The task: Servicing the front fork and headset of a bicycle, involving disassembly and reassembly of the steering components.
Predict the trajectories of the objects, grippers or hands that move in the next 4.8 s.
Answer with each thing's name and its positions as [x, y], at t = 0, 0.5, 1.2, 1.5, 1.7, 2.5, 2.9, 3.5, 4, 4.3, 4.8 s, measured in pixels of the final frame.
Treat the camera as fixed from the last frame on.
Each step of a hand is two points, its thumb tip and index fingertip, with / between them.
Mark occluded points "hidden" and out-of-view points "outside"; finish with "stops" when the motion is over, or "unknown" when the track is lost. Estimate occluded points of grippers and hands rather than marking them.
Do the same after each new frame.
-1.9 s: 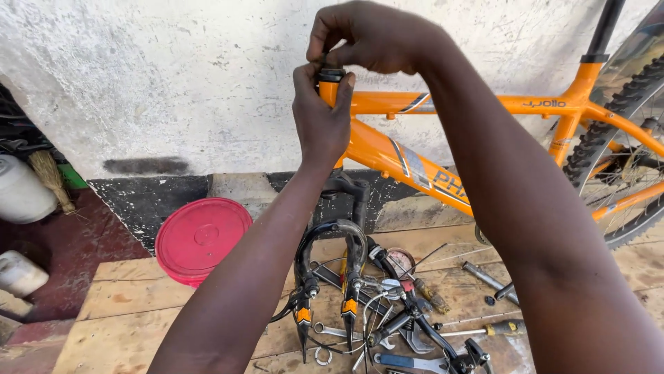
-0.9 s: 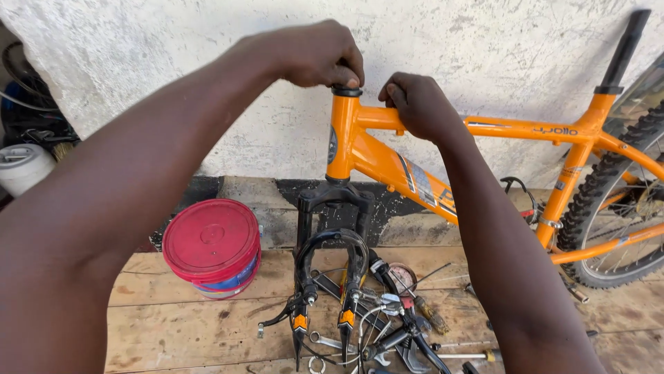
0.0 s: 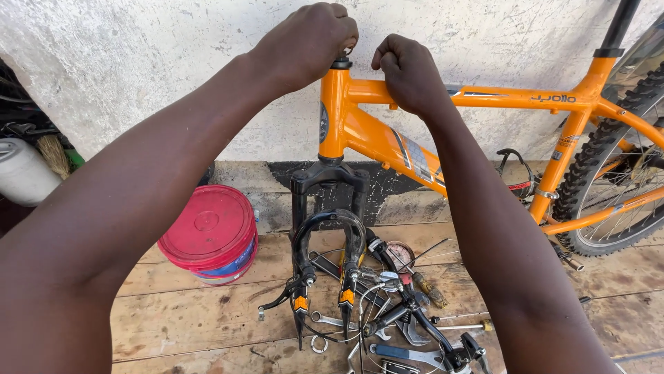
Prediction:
orange bicycle frame: [420, 164] [475, 175] [475, 175] [475, 175] [475, 175] [420, 163] [416, 163] [429, 177] outside outside outside
black suspension fork: [329, 234] [329, 234] [329, 234] [329, 234] [329, 234] [329, 234] [329, 234] [329, 234] [360, 290] [369, 308] [364, 312]
black threaded headset ring: [340, 63] [340, 63] [340, 63] [344, 54] [339, 58] [336, 63] [336, 62] [344, 62] [431, 119] [454, 151] [472, 178]
left hand: [328, 46]/[338, 48] [347, 14]/[354, 15] [345, 41]/[350, 46] [338, 40]/[341, 53] [345, 51]/[343, 48] [373, 54]/[325, 63] [347, 69]/[345, 67] [367, 62]/[354, 75] [489, 115]/[442, 118] [494, 262]/[412, 232] [485, 292]/[400, 246]
right hand: [391, 60]/[376, 69] [352, 20]/[355, 29] [359, 25]/[374, 46] [362, 22]/[375, 33] [367, 22]/[360, 29] [385, 44]/[376, 64] [381, 44]/[374, 66] [386, 51]/[383, 79] [473, 95]/[464, 134] [578, 115]/[532, 136] [498, 269]/[466, 206]

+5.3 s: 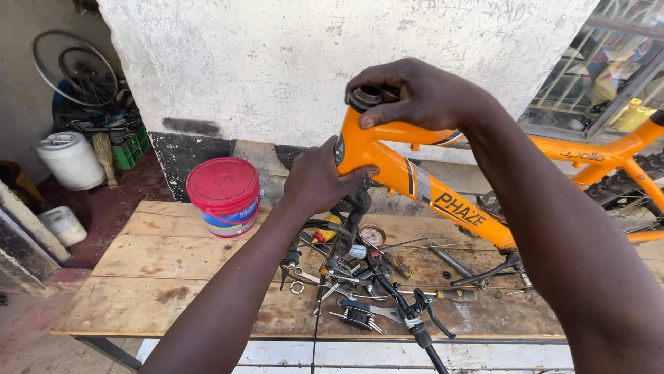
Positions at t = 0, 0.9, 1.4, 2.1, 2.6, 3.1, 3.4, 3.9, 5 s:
orange bicycle frame: [448, 204] [459, 184] [465, 187] [464, 186] [466, 186] [466, 185] [469, 187] [464, 188] [481, 192]
black suspension fork: [332, 231] [339, 227] [344, 230] [344, 229] [347, 228] [345, 227] [347, 227] [343, 229] [340, 224]
black threaded headset ring: [365, 100] [391, 76] [397, 87] [398, 84] [403, 93] [399, 86] [403, 86] [399, 87] [390, 87]
left hand: [376, 169]/[347, 158] [383, 163]/[367, 162] [386, 167]/[372, 166] [386, 168]/[375, 165] [387, 168]/[377, 164] [386, 169]/[375, 165] [387, 167]/[377, 164] [387, 165]/[378, 155] [418, 99]/[421, 92]
right hand: [362, 121]/[357, 103] [363, 69]/[413, 90] [392, 91]/[382, 85] [384, 97]/[410, 94] [378, 79]/[433, 91] [381, 98]/[411, 92] [392, 97]/[388, 77] [400, 224]/[394, 226] [365, 187]/[379, 184]

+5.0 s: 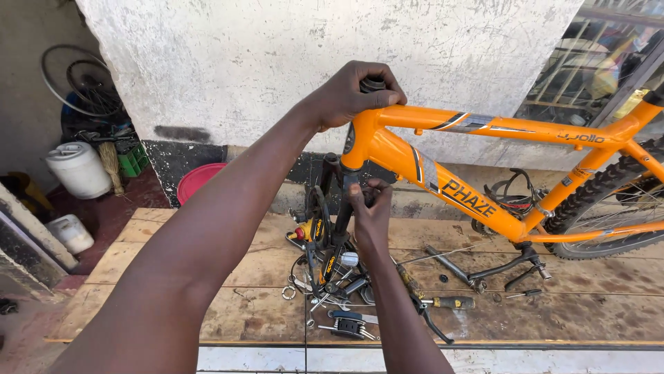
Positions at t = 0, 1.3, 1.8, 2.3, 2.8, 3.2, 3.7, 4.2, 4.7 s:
orange bicycle frame: [456, 191] [441, 190] [441, 190] [446, 189] [453, 190] [455, 186] [453, 186] [457, 190] [460, 189]
left hand: [395, 98]/[400, 90] [388, 95]/[390, 94] [389, 95]/[390, 94] [391, 94]/[392, 93] [393, 95]/[394, 95] [396, 93]/[400, 100] [392, 94]/[402, 99] [392, 79]/[395, 83] [383, 90]/[390, 80]
right hand: [350, 188]/[366, 185] [367, 195]/[368, 183] [340, 144]/[332, 140] [341, 149]/[326, 142] [339, 205]/[329, 203] [330, 195]/[331, 197] [329, 194]/[332, 196] [330, 196]/[335, 203] [329, 194]/[334, 195]

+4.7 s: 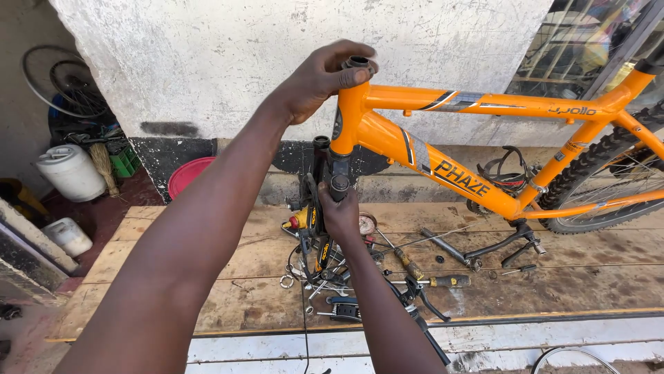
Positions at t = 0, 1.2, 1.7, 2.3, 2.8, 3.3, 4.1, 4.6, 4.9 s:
orange bicycle frame: [451, 173] [423, 162] [447, 171] [444, 170] [444, 172] [443, 171] [451, 173] stops
left hand: [367, 74]/[374, 63] [381, 125]/[370, 125] [382, 136]/[346, 150] [380, 135]/[354, 151] [376, 137]/[348, 153] [378, 139]/[350, 153] [382, 138]/[355, 151] stops
right hand: [321, 186]/[326, 187] [355, 63]/[379, 67] [361, 83]/[339, 74] [354, 74]/[351, 60] [354, 82]/[339, 81] [336, 74]/[381, 71] [361, 72]/[346, 69] [347, 72]/[350, 71] [343, 74]/[362, 63]

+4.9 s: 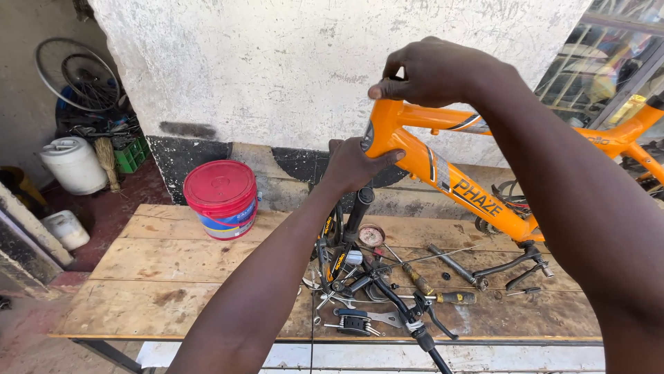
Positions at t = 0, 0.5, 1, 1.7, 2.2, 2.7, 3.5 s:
right hand: [375, 92]/[390, 83] [375, 92]/[413, 85] [377, 90]/[404, 82] [393, 99]/[393, 100] [395, 96]/[378, 97] [383, 84]/[384, 71] [392, 69]/[387, 66]

